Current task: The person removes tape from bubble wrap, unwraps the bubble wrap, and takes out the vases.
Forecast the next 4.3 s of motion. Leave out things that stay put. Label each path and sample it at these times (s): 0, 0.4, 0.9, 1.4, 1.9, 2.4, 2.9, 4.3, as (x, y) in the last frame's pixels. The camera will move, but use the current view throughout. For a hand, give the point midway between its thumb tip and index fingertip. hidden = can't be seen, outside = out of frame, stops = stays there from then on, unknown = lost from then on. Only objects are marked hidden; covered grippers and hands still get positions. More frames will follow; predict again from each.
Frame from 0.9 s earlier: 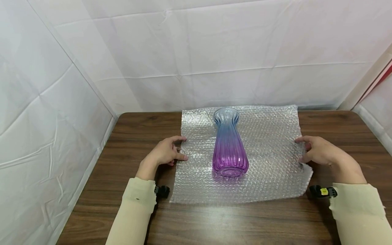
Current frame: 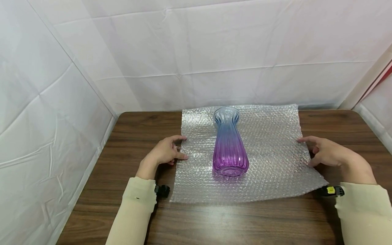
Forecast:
left hand: (190, 146) (190, 147) (190, 146) (189, 146) (188, 147) (188, 146) (188, 146) (193, 129)
right hand: (302, 152) (303, 153) (303, 153) (303, 153) (303, 153) (303, 153) (302, 153) (279, 130)

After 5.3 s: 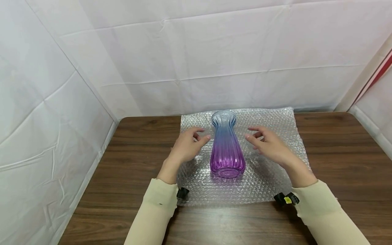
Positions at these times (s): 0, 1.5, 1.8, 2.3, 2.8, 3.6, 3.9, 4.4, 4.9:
blue and purple glass vase: (227, 145) (226, 145) (226, 145) (226, 145) (226, 145) (223, 140) (222, 137) (219, 135) (216, 134)
left hand: (209, 133) (221, 131) (222, 131) (223, 131) (225, 131) (222, 128) (219, 126) (215, 126) (216, 128)
right hand: (246, 131) (234, 132) (233, 132) (233, 132) (233, 132) (230, 128) (229, 126) (226, 125) (223, 126)

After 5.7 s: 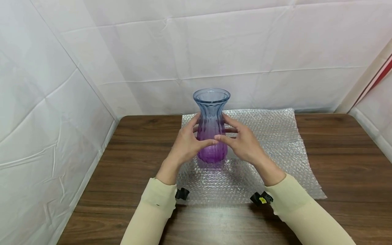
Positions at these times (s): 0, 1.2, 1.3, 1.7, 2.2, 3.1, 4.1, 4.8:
blue and purple glass vase: (212, 129) (202, 123) (200, 123) (196, 122) (190, 121) (183, 119) (174, 117) (167, 116)
left hand: (210, 126) (202, 121) (201, 121) (196, 120) (191, 119) (184, 117) (175, 115) (168, 114)
right hand: (219, 124) (209, 119) (208, 119) (203, 118) (198, 116) (191, 114) (182, 111) (175, 111)

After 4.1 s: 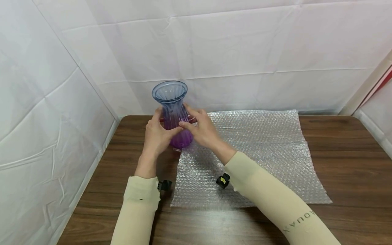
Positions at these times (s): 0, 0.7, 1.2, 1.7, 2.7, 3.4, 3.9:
blue and purple glass vase: (175, 118) (169, 117) (165, 117) (162, 116) (159, 117) (155, 115) hidden
left hand: (177, 116) (169, 115) (166, 114) (164, 115) (161, 115) (157, 115) unknown
right hand: (184, 112) (177, 111) (173, 111) (172, 111) (169, 111) (171, 118) unknown

